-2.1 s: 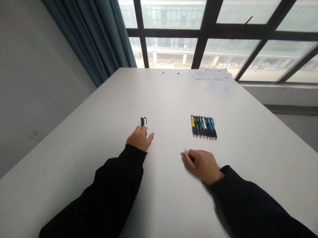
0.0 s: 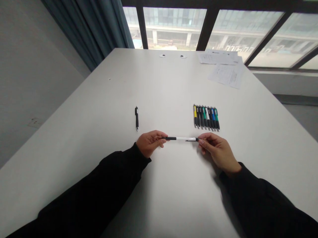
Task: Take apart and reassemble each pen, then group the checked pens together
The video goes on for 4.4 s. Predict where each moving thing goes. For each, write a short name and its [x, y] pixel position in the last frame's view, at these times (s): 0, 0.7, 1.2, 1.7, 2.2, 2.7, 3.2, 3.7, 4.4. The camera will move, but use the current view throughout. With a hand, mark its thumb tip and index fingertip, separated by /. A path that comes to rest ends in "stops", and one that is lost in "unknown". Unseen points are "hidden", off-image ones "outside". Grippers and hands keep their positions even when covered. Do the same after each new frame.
white pen with black grip: [181, 139] [180, 140] [181, 142] [183, 143] [186, 157] [167, 159] [167, 156] stops
left hand: [167, 141]/[167, 138] [166, 138]/[165, 143] [166, 137]/[161, 151] [171, 143]/[169, 151] [193, 175]/[186, 166] [186, 161]/[176, 161] [184, 154]/[174, 162] [184, 154]/[177, 164] [183, 153]/[180, 163]
right hand: [199, 141]/[199, 139] [199, 139]/[200, 145] [199, 139]/[203, 151] [200, 137]/[203, 149] [200, 140]/[188, 144] [184, 155]/[195, 166] [186, 156]/[185, 158] [187, 158]/[185, 151] [187, 156]/[186, 152]

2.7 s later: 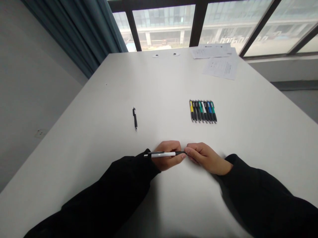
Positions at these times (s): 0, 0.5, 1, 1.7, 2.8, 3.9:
white pen with black grip: [165, 154] [165, 151] [166, 151] [166, 151] [161, 143] [162, 143]
left hand: [185, 155]/[176, 157] [183, 149]/[174, 157] [182, 149]/[178, 159] [182, 148]/[180, 158] [179, 143]/[181, 147] [179, 142]/[182, 145]
right hand: [183, 150]/[195, 159] [185, 150]/[184, 152] [185, 152]/[184, 146] stops

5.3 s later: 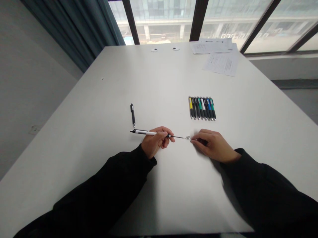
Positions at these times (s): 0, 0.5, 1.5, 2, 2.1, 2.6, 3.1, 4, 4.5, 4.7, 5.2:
white pen with black grip: [152, 134] [152, 133] [152, 133] [154, 135] [149, 132] [148, 131] [149, 131] [172, 141] [189, 141] stops
thin ink refill: [177, 138] [178, 137] [178, 137] [184, 139] [190, 137] stops
left hand: [169, 133]/[171, 135] [169, 133]/[171, 135] [169, 133]/[171, 135] [170, 133]/[174, 136] [166, 130]/[169, 132] [164, 128]/[168, 130] [164, 128]/[168, 130] [185, 147]/[180, 141] [174, 143]/[177, 142] [174, 140]/[176, 139] [171, 140]/[174, 138]
right hand: [193, 142]/[192, 142] [193, 140]/[192, 141] [195, 139]/[193, 140] [197, 142]/[196, 143] [202, 140]/[203, 142] [201, 143]/[201, 143] [201, 142]/[199, 143] [193, 150]/[186, 145] [205, 146]/[201, 144] [203, 147]/[200, 144] [204, 144]/[202, 142]

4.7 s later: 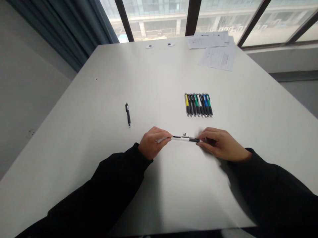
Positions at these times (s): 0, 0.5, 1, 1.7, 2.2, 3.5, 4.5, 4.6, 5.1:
white pen with black grip: [185, 139] [185, 138] [185, 138] [186, 138] [191, 140] [189, 162] stops
thin ink refill: [184, 137] [184, 137] [184, 137] [184, 137] [184, 137] [186, 139] [211, 135] [211, 135] [201, 145]
left hand: [170, 139]/[173, 138] [168, 138]/[170, 136] [167, 139]/[169, 136] [169, 140]/[170, 137] [185, 159]/[185, 142] [194, 173]/[195, 164] [192, 174]/[193, 168] [193, 173]/[194, 168] [195, 172]/[195, 168]
right hand: [201, 144]/[198, 142] [201, 142]/[199, 139] [201, 141]/[199, 138] [201, 140]/[205, 140] [208, 131]/[209, 132] [196, 141]/[196, 142] [225, 120]/[222, 122] [223, 121]/[221, 122] [200, 145]/[199, 145]

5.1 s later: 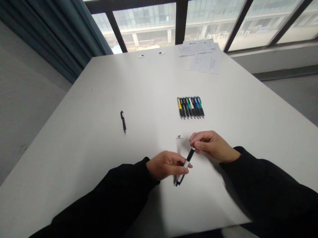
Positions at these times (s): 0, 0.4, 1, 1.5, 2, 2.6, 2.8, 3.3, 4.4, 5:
white pen with black grip: [185, 165] [184, 162] [185, 159] [186, 157] [185, 161] [185, 162] [185, 162] [185, 163] [183, 157] [181, 160]
silver pen tip cone: [179, 136] [179, 136] [179, 136] [179, 136] [179, 136] [179, 136] [179, 136] [179, 136] [187, 134] [188, 141]
small metal spring: [180, 138] [180, 138] [180, 138] [181, 138] [195, 139] [194, 140] [194, 140] [194, 142] hidden hidden
left hand: [191, 173]/[192, 169] [191, 168]/[189, 165] [191, 166]/[191, 163] [191, 164]/[192, 162] [191, 168]/[192, 165] [190, 168]/[191, 165] [190, 168]/[191, 165] [190, 168]/[191, 165] [187, 162]/[190, 161] [186, 163]/[189, 163]
right hand: [194, 145]/[193, 145] [195, 140]/[196, 143] [194, 145]/[188, 143] [183, 139]/[182, 141] [197, 139]/[197, 138] [197, 139]/[194, 137] [196, 138]/[193, 134] [196, 142]/[192, 136] [190, 135]/[185, 134] [191, 144]/[186, 143]

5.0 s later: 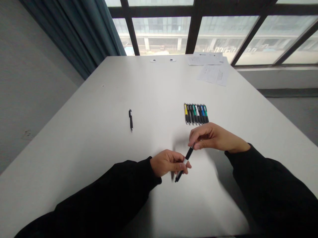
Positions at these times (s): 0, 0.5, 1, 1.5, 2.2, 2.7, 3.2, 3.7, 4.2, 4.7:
white pen with black grip: [184, 163] [184, 168] [184, 169] [183, 168] [182, 167] [183, 163] [182, 162] [183, 164] [170, 137] [183, 149]
left hand: [189, 167]/[190, 168] [189, 170]/[190, 173] [188, 171]/[190, 175] [187, 169]/[188, 175] [185, 166]/[187, 175] [185, 163]/[187, 169] [185, 163]/[187, 169] [186, 165]/[187, 168] [172, 139]/[176, 136] [182, 155]/[182, 149]
right hand: [195, 149]/[190, 147] [195, 156]/[198, 154] [195, 157]/[192, 153] [196, 157]/[194, 155] [197, 159]/[194, 155] [195, 152]/[190, 148] [190, 140]/[198, 148] [188, 148]/[203, 149] [182, 153]/[179, 145] [190, 137]/[187, 126]

